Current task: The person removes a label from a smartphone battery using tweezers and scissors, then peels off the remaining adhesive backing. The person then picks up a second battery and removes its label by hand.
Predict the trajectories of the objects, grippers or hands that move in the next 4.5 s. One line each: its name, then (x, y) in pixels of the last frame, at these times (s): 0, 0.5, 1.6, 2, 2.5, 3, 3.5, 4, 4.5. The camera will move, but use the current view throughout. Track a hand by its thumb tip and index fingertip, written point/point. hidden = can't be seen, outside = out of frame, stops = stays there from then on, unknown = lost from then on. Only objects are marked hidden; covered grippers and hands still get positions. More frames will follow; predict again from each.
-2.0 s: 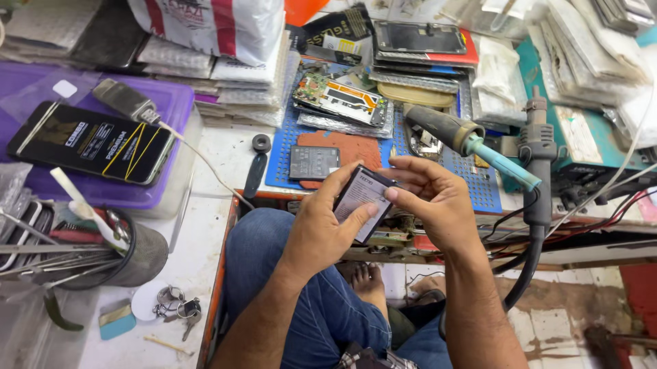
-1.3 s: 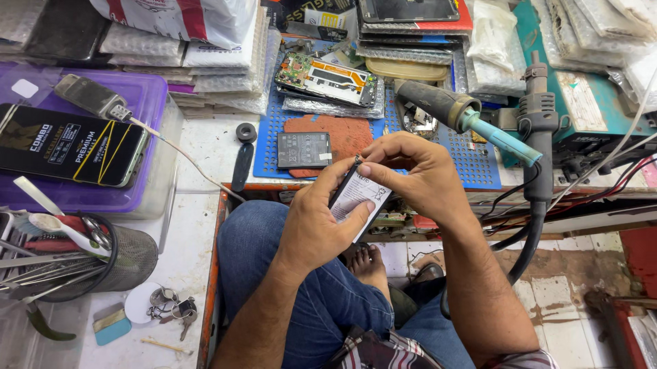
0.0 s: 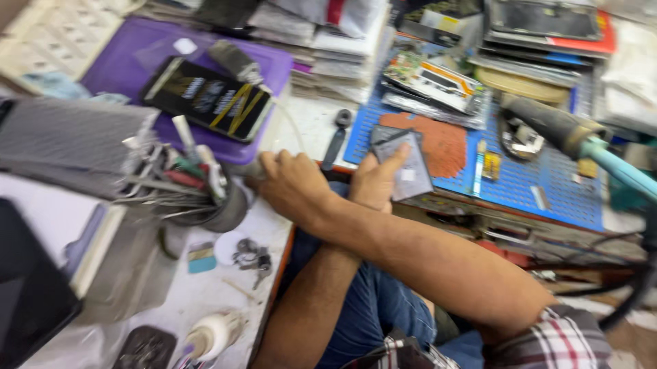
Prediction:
black Tecno phone battery with white label: (404, 166) (396, 165) (424, 200) (423, 202) (423, 202) (421, 201) (424, 220) (423, 219) (425, 224)
metal tweezers: hidden hidden (529, 189) (530, 188) (514, 185) (514, 184) (504, 231) (458, 233) (485, 207)
left hand: (406, 145)/(409, 135) (405, 144)/(405, 139) (446, 186)/(446, 175) (446, 188)/(445, 178) (448, 190)/(445, 180) (444, 189)/(438, 177) (443, 209)/(446, 198) (445, 210)/(441, 200) (448, 216)/(447, 204)
right hand: (265, 188)/(252, 181) (260, 195)/(245, 182) (496, 185)/(532, 176) (494, 186)/(527, 173) (495, 185)/(507, 173) (502, 190)/(510, 177) (471, 214)/(472, 192) (458, 211)/(462, 196) (469, 205)/(470, 193)

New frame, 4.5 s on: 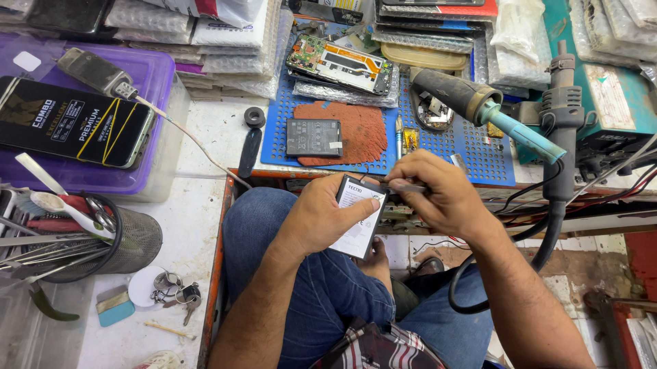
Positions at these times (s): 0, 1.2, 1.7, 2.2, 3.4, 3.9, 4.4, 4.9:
black Tecno phone battery with white label: (357, 216) (358, 219) (359, 218) (363, 210) (362, 209) (363, 215) (369, 205) (352, 201)
metal tweezers: (409, 189) (396, 188) (396, 216) hidden (417, 199) (435, 170) (433, 176) (408, 188)
left hand: (377, 204)/(375, 191) (376, 208)/(373, 199) (377, 208)/(376, 193) (382, 205)/(374, 193) (382, 206)/(377, 195) (383, 213)/(377, 202) (379, 206)/(378, 177) (341, 173)/(357, 177)
right hand: (394, 189)/(392, 177) (395, 196)/(396, 189) (387, 201)/(387, 189) (398, 176)/(393, 181) (396, 194)/(394, 178) (405, 185)/(400, 174) (410, 184)/(408, 174) (379, 184)/(390, 179)

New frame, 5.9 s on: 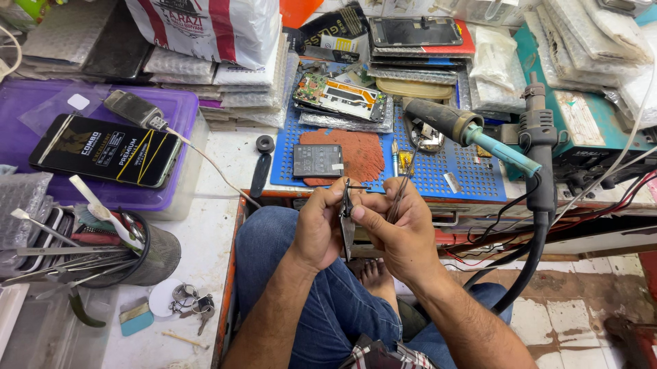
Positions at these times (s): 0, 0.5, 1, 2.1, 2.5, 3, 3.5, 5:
black Tecno phone battery with white label: (346, 220) (351, 218) (351, 226) (347, 230) (343, 225) (340, 220) (329, 217) (374, 218)
metal tweezers: (397, 200) (398, 195) (391, 202) (394, 192) (416, 199) (373, 255) (367, 301) (441, 175)
small strip of black adhesive tape: hidden hidden hidden (349, 202) (372, 197) (344, 221) (332, 217) hidden
left hand: (338, 186)/(347, 200) (344, 199)/(350, 167) (339, 197)/(337, 190) (326, 198)/(340, 187) (313, 188)/(332, 181) (313, 189)/(326, 174) (292, 182)/(312, 170) (385, 211)/(360, 170)
right hand: (361, 211)/(386, 194) (366, 198)/(389, 187) (357, 204)/(379, 194) (368, 205)/(379, 190) (381, 202)/(396, 183) (350, 248)/(367, 198) (349, 285)/(373, 233) (398, 198)/(402, 177)

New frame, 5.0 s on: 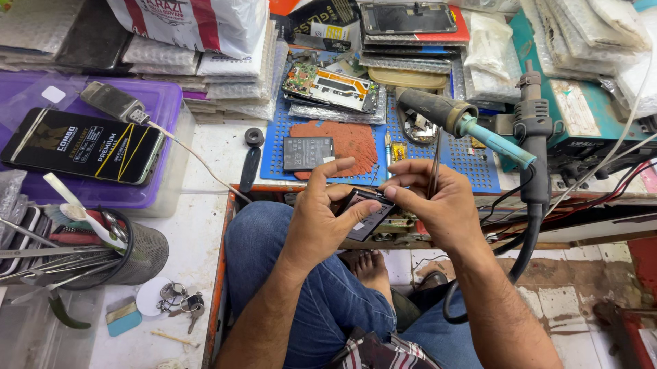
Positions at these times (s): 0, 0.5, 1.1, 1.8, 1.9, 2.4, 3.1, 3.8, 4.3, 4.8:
black Tecno phone battery with white label: (366, 212) (367, 216) (361, 220) (360, 220) (359, 220) (362, 223) (368, 226) (362, 218) (360, 217) (367, 213)
metal tweezers: (434, 167) (423, 167) (404, 212) (382, 208) (381, 209) (383, 193) (405, 159) (433, 183) (398, 197) (407, 168)
right hand: (391, 191)/(394, 169) (395, 188)/(395, 163) (386, 203)/(415, 163) (379, 206)/(399, 169) (377, 210)/(397, 172) (387, 198)/(405, 159) (392, 199)/(399, 170) (405, 203)/(430, 165) (392, 201)/(422, 168) (400, 199)/(392, 181)

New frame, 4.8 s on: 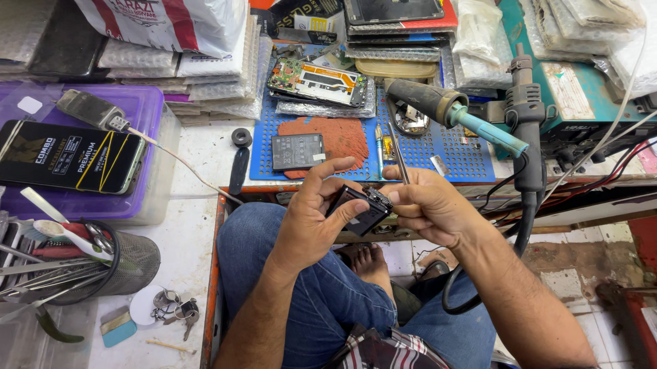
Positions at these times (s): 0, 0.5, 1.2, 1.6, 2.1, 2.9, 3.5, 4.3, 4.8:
black Tecno phone battery with white label: (359, 209) (342, 202) (340, 205) (339, 205) (337, 207) (330, 216) (328, 213) (331, 218) (333, 221)
metal tweezers: (399, 161) (393, 170) (393, 177) (393, 181) (389, 179) (412, 245) (366, 279) (373, 245) (386, 228)
left hand: (365, 207)/(354, 160) (355, 217)/(329, 159) (354, 220)/(333, 164) (352, 220)/(332, 165) (347, 232)/(330, 166) (298, 205)/(316, 156) (295, 197)/(315, 156) (307, 194)/(328, 157) (303, 185)/(333, 162)
right hand: (393, 193)/(385, 175) (368, 199)/(376, 179) (365, 207)/(378, 188) (365, 208)/(377, 190) (363, 212)/(371, 191) (366, 216)/(403, 208) (346, 242)/(372, 229) (348, 235)/(338, 217) (361, 232)/(358, 225)

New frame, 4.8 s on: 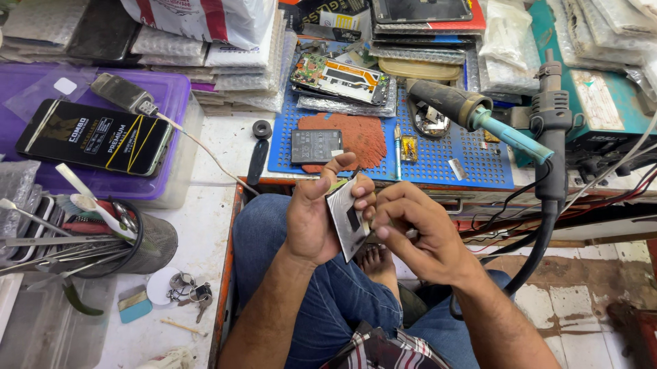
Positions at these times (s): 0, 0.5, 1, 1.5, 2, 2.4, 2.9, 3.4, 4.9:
black Tecno phone battery with white label: (349, 217) (346, 220) (350, 217) (351, 196) (353, 185) (353, 194) (351, 195) (347, 197) (353, 201)
metal tweezers: (402, 228) (369, 216) (414, 198) (396, 201) (427, 179) (402, 157) (405, 168) (400, 162) (407, 174)
left hand: (322, 179)/(352, 159) (324, 175)/(357, 159) (323, 177)/(352, 158) (346, 186)/(332, 148) (355, 187)/(348, 169) (358, 195)/(353, 176) (356, 192)/(352, 174) (354, 194)/(350, 176) (359, 199)/(357, 179)
right hand: (377, 230)/(374, 223) (355, 241)/(353, 218) (361, 211)/(389, 194) (362, 215)/(369, 205) (403, 185)/(397, 172) (386, 176)/(378, 180) (388, 177)/(379, 180) (382, 183)/(379, 188) (390, 193)/(385, 189)

